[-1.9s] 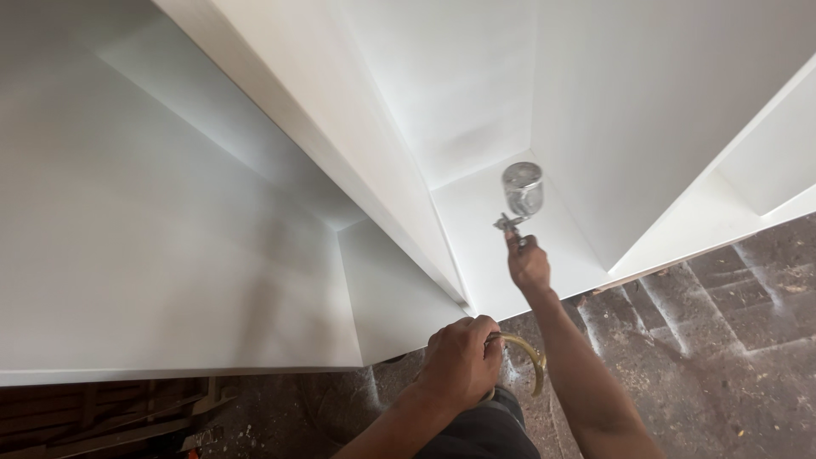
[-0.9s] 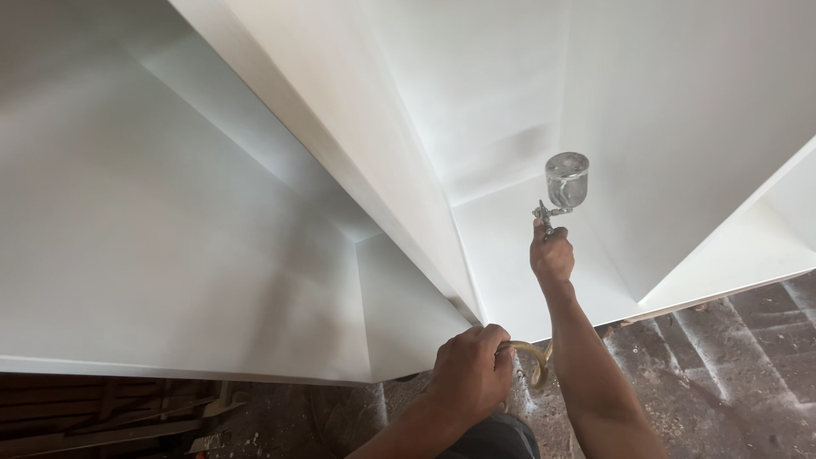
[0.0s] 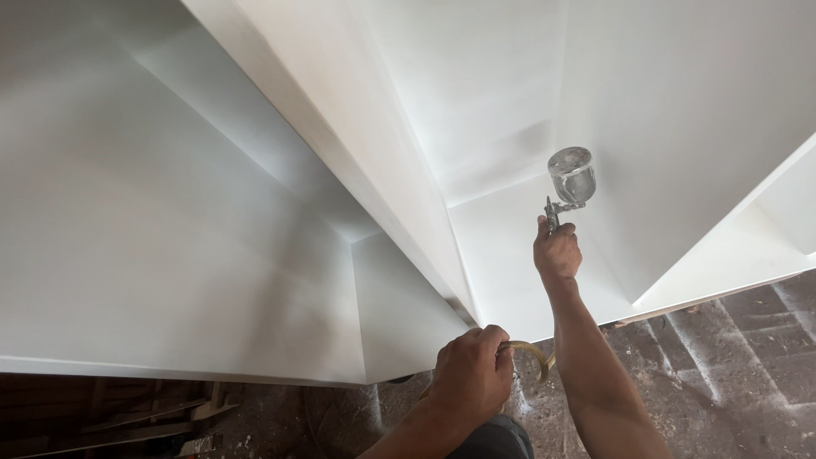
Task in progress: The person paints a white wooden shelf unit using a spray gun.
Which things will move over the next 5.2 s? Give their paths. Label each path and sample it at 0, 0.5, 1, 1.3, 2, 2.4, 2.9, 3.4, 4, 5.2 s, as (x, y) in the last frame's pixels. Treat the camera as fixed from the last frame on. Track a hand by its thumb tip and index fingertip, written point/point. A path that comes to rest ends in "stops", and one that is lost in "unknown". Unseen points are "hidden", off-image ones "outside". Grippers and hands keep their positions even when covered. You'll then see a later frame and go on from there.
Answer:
metal spray gun with paint cup: (566, 198) (521, 206) (568, 214) (598, 250) (551, 197) (501, 220) (556, 229) (563, 238) (528, 264) (581, 290)
yellow air hose: (534, 352) (535, 356) (540, 365) (540, 380) (536, 355) (538, 365) (537, 376) (537, 386) (543, 406) (544, 433)
left hand: (510, 353)/(502, 345) (512, 352)/(505, 344) (512, 357)/(505, 350) (512, 361)/(505, 352) (507, 355)/(500, 348) (512, 356)/(504, 351) (509, 363)/(501, 357) (508, 372)/(502, 363) (511, 383)/(504, 378) (508, 395)/(500, 393)
right hand: (539, 221)/(557, 237) (507, 234)/(522, 248) (544, 238)/(563, 255) (569, 272)/(587, 294) (534, 221)/(547, 235) (498, 248)/(510, 260) (538, 252)/(549, 268) (544, 265)/(558, 280) (521, 293)/(532, 307) (568, 317)/(579, 325)

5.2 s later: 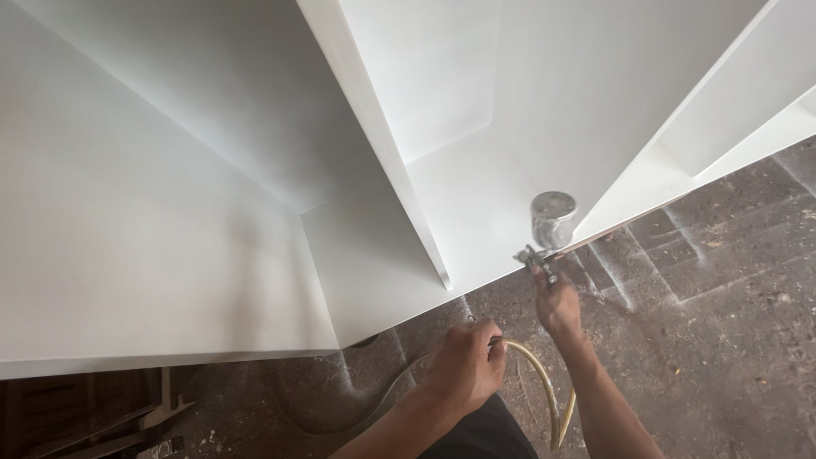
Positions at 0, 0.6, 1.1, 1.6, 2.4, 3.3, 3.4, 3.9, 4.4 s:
metal spray gun with paint cup: (547, 241) (548, 247) (522, 269) (629, 267) outside outside outside (617, 384) (523, 227)
yellow air hose: (542, 372) (546, 382) (543, 388) (498, 420) outside outside outside outside (464, 401)
left hand: (504, 345)/(496, 345) (507, 353)/(499, 352) (507, 358)/(497, 357) (449, 387)/(451, 379) outside outside outside (321, 447)/(328, 428) (405, 406)/(394, 389)
right hand: (539, 267)/(547, 273) (538, 274)/(547, 291) (520, 301)/(526, 314) (605, 302)/(586, 312) outside outside outside (552, 441)/(550, 429) (523, 283)/(525, 282)

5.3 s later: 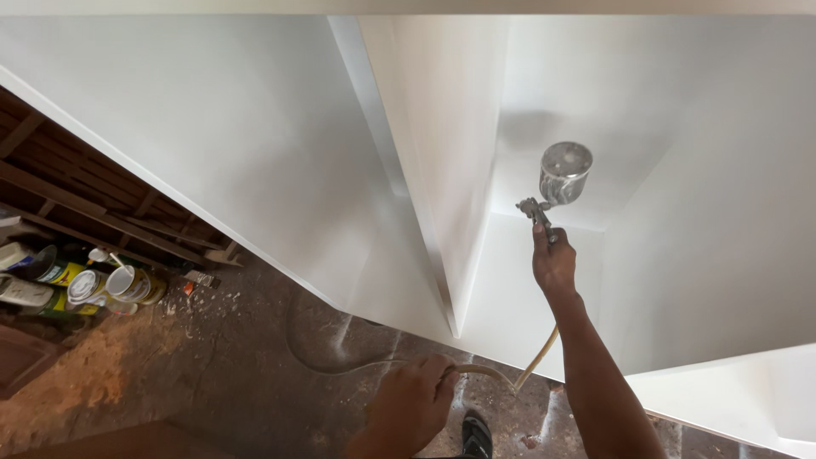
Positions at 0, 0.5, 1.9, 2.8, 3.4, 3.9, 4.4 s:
metal spray gun with paint cup: (553, 195) (577, 275) (562, 254) (565, 243) (600, 253) (611, 247) (579, 239)
yellow air hose: (495, 375) (479, 383) (542, 354) stops
left hand: (455, 378)/(449, 375) (445, 365)/(440, 358) (521, 335)/(510, 330) (525, 343)/(512, 338) stops
right hand: (537, 223)/(541, 240) (552, 296)/(549, 314) (542, 276)/(540, 294) (544, 262)/(542, 279) (571, 264)/(567, 281) (579, 260)/(578, 276) (553, 254)/(547, 272)

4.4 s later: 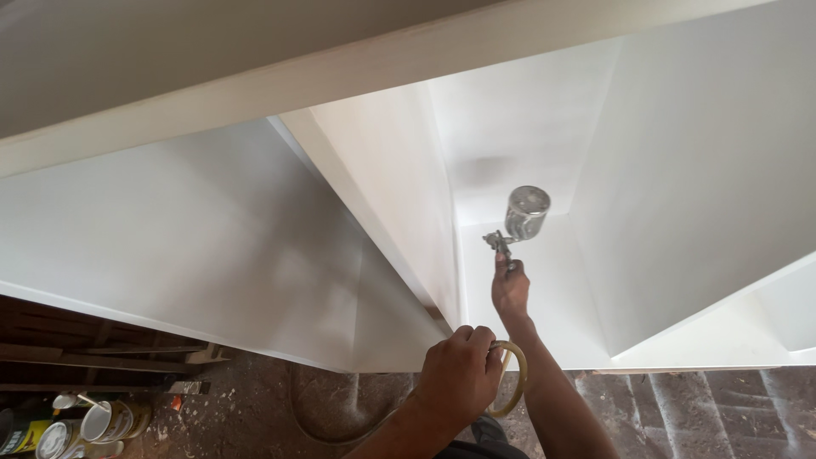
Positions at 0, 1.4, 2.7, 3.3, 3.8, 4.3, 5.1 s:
metal spray gun with paint cup: (518, 231) (586, 373) (548, 249) (535, 251) (570, 248) (500, 253) (524, 244)
yellow air hose: (520, 360) (557, 420) (520, 379) (523, 380) (518, 379) (525, 386) (525, 383)
left hand: (501, 353)/(487, 351) (531, 333)/(515, 370) (495, 369)/(486, 363) (500, 370)/(489, 364) (496, 372)/(485, 366) (499, 374)/(488, 368) (505, 372)/(495, 367)
right hand: (500, 253)/(502, 271) (585, 439)/(574, 395) (525, 273)/(532, 285) (518, 275)/(519, 289) (540, 266)/(552, 281) (491, 276)/(496, 289) (502, 268)/(504, 285)

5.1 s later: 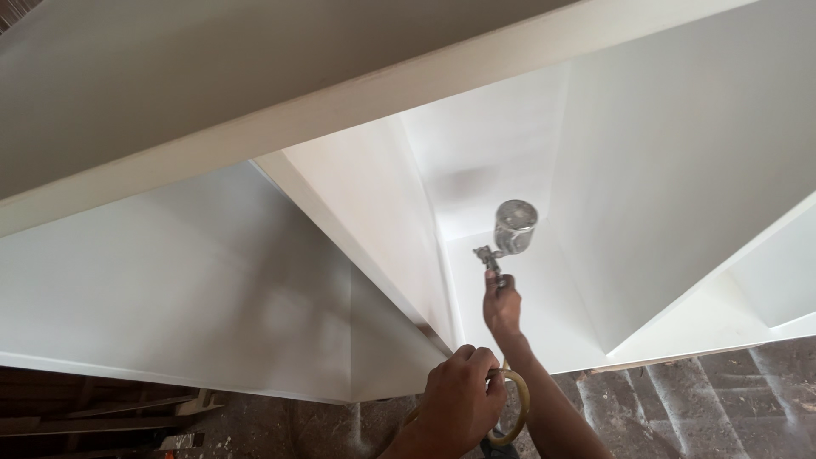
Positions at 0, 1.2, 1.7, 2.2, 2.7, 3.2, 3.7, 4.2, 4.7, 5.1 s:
metal spray gun with paint cup: (507, 245) (508, 235) (562, 228) (509, 227) (516, 226) (561, 217) (483, 225) (554, 213) (512, 214) (546, 204)
right hand: (489, 271)/(493, 287) (493, 264)/(502, 279) (530, 254)/(536, 268) (493, 258)/(501, 269) (499, 255)/(502, 269) (534, 243)/(542, 255) (476, 261)/(485, 269) (529, 241)/(535, 255) (498, 245)/(505, 256) (521, 233)/(525, 250)

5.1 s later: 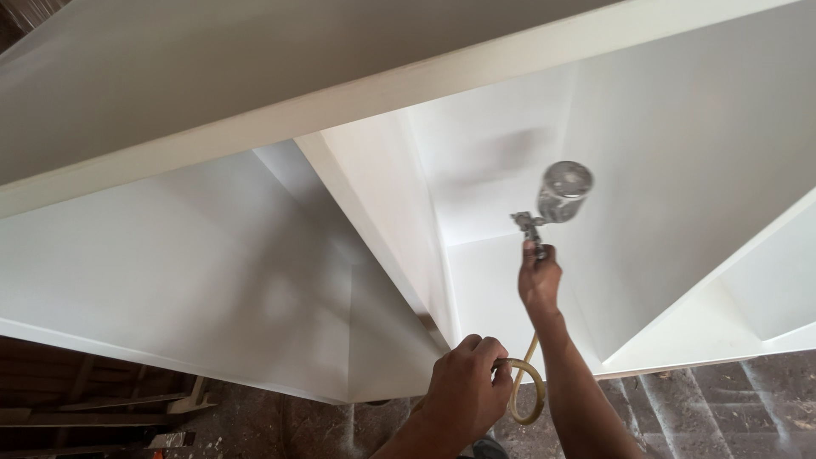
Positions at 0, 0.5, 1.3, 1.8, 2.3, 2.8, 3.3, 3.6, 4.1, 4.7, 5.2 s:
metal spray gun with paint cup: (552, 213) (528, 213) (520, 207) (523, 209) (558, 199) (493, 204) (590, 193) (499, 201) (583, 183) (502, 185) (545, 176)
right hand: (527, 240)/(530, 257) (509, 245)/(516, 255) (502, 241)/(509, 251) (504, 241)/(510, 254) (533, 232)/(541, 243) (481, 242)/(488, 252) (554, 224)/(560, 236) (486, 240)/(494, 249) (548, 216)/(556, 229) (487, 226)/(496, 235) (519, 212)/(526, 227)

